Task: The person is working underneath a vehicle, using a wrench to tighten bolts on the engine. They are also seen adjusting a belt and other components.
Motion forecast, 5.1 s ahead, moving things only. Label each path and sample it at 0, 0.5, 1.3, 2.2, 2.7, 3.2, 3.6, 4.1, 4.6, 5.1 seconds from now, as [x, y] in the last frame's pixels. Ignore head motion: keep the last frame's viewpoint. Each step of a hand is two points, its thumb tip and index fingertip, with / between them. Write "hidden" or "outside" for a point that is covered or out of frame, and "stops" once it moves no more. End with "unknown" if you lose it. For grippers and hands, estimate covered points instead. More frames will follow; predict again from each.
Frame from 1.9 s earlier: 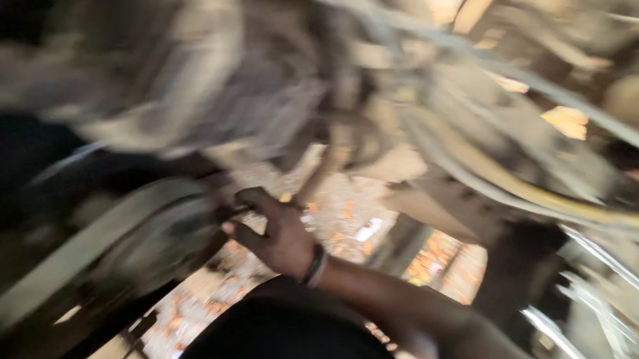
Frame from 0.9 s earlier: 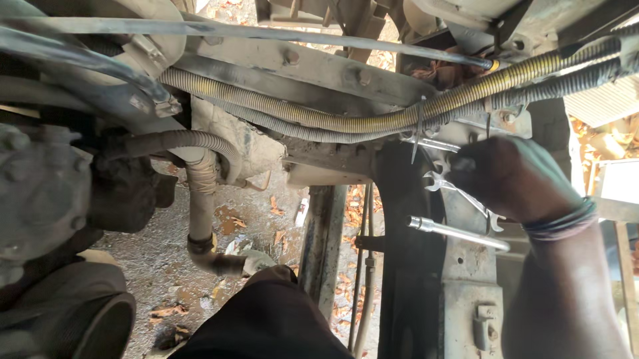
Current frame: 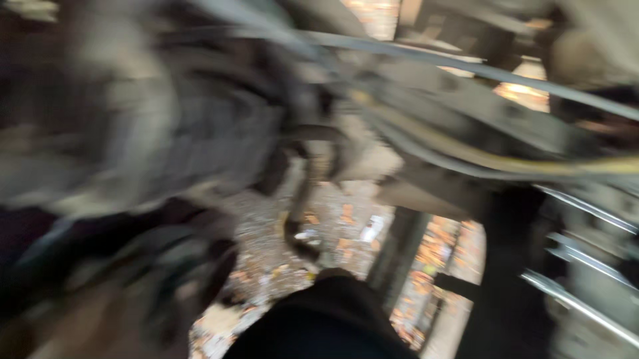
left hand: [258, 267]/[239, 250] [153, 274]/[131, 249] outside outside outside outside outside outside outside outside

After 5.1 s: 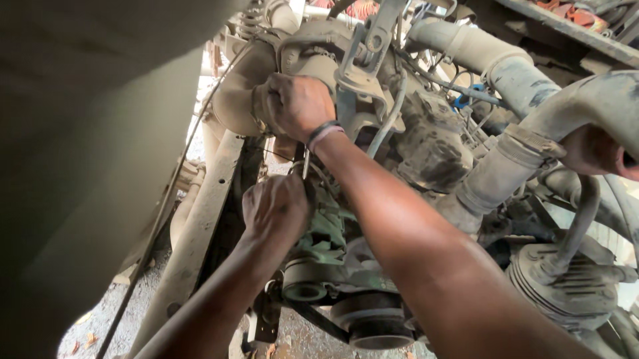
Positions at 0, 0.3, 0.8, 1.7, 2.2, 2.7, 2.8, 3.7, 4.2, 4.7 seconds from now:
silver combination wrench: [306, 148] [299, 157] [307, 157] [328, 159] [308, 172] [323, 156] [323, 160] [325, 158] [298, 159] [309, 145]
left hand: [297, 184]/[294, 197] [308, 186]/[295, 195] [302, 178]/[299, 175] [288, 188]/[284, 197] [283, 192]/[280, 203] [289, 191]/[294, 197] [287, 189]/[294, 193] [278, 184]/[285, 190] stops
right hand: [273, 104]/[278, 101] [268, 115]/[272, 112] [298, 145]/[299, 136] [332, 106]/[331, 131] [289, 132]/[293, 142] [322, 98]/[322, 119] [326, 107]/[325, 121] [330, 107]/[328, 111] [287, 128]/[289, 123] [305, 95]/[306, 95]

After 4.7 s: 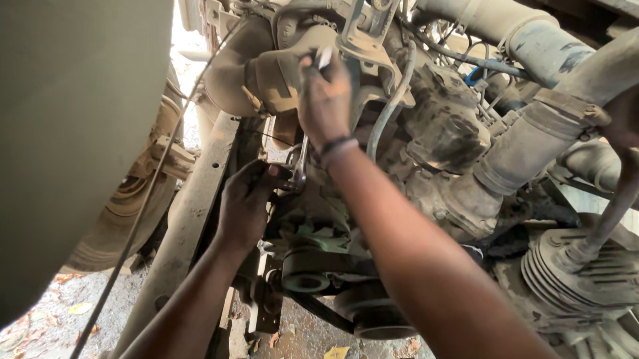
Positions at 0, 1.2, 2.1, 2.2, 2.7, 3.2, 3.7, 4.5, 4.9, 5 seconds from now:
silver combination wrench: [310, 128] [300, 153] [323, 133] [310, 142] [320, 133] [304, 136] [297, 142] [320, 138] [320, 144] [318, 143]
left hand: [275, 169]/[281, 175] [278, 170]/[280, 175] [280, 169]/[281, 178] [281, 169]/[281, 178] [276, 168]/[283, 174] [276, 169]/[280, 170] [278, 170]/[283, 169] [294, 201]/[292, 181] [296, 201]/[298, 183] [297, 201]/[298, 183]
right hand: [305, 73]/[306, 74] [292, 113]/[297, 117] [320, 94]/[320, 91] [297, 121]/[304, 119] [329, 83]/[336, 76] [305, 88]/[308, 89] [286, 120]/[294, 112] [317, 91]/[316, 86] [313, 109]/[310, 105] [312, 104]/[312, 104]

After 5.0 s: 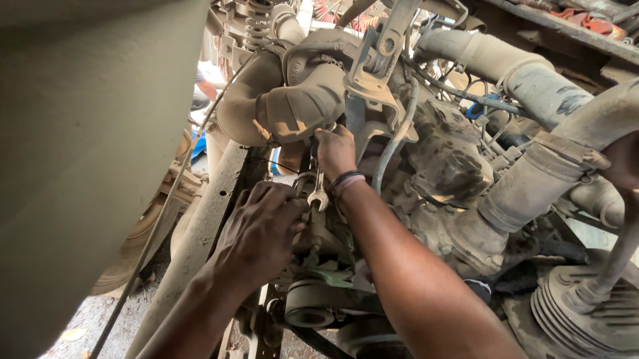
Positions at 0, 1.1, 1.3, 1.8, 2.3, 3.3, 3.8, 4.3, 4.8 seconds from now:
silver combination wrench: [323, 168] [351, 162] [347, 165] [306, 166] [334, 181] [335, 180] [314, 160] [315, 164] [327, 150]
left hand: [302, 227]/[304, 210] [297, 217]/[297, 212] [297, 211]/[308, 190] [298, 216]/[290, 160] [301, 234]/[310, 190] [299, 230]/[305, 181] [290, 227]/[285, 163] [292, 230]/[292, 169] [296, 226]/[292, 167]
right hand: [318, 130]/[317, 130] [368, 99]/[369, 106] [363, 102]/[359, 116] [298, 123]/[301, 125] [345, 121]/[346, 124] [342, 117]/[347, 112] [316, 102]/[315, 104] [311, 112]/[313, 115] [332, 80]/[332, 86]

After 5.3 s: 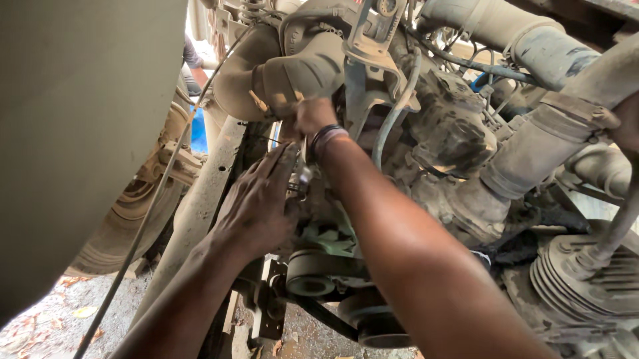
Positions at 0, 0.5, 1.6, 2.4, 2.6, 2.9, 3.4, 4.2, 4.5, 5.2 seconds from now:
silver combination wrench: [307, 148] [317, 140] [326, 123] [323, 137] [307, 143] [322, 126] [315, 129] [317, 136] [322, 128] [308, 150]
right hand: [299, 111]/[298, 110] [314, 86]/[314, 89] [330, 64]/[328, 71] [331, 74]/[330, 81] [295, 100]/[300, 101] [327, 69]/[325, 73] [323, 79]/[317, 91] [315, 90]/[322, 79] [328, 76]/[328, 78] [315, 81]/[318, 88]

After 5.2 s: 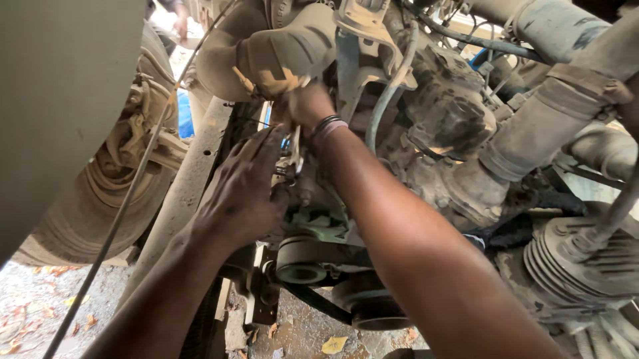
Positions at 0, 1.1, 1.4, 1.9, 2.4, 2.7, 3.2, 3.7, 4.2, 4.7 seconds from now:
silver combination wrench: [298, 135] [308, 119] [321, 105] [302, 123] [315, 120] [294, 131] [309, 121] [329, 107] [321, 102] [292, 137]
right hand: [303, 58]/[307, 67] [303, 70]/[311, 55] [324, 56]/[324, 52] [301, 75]/[299, 79] [320, 75]/[326, 61] [283, 97]/[283, 100] [306, 75]/[308, 67] [334, 59]/[336, 52] [332, 51]/[333, 44] [302, 65]/[307, 63]

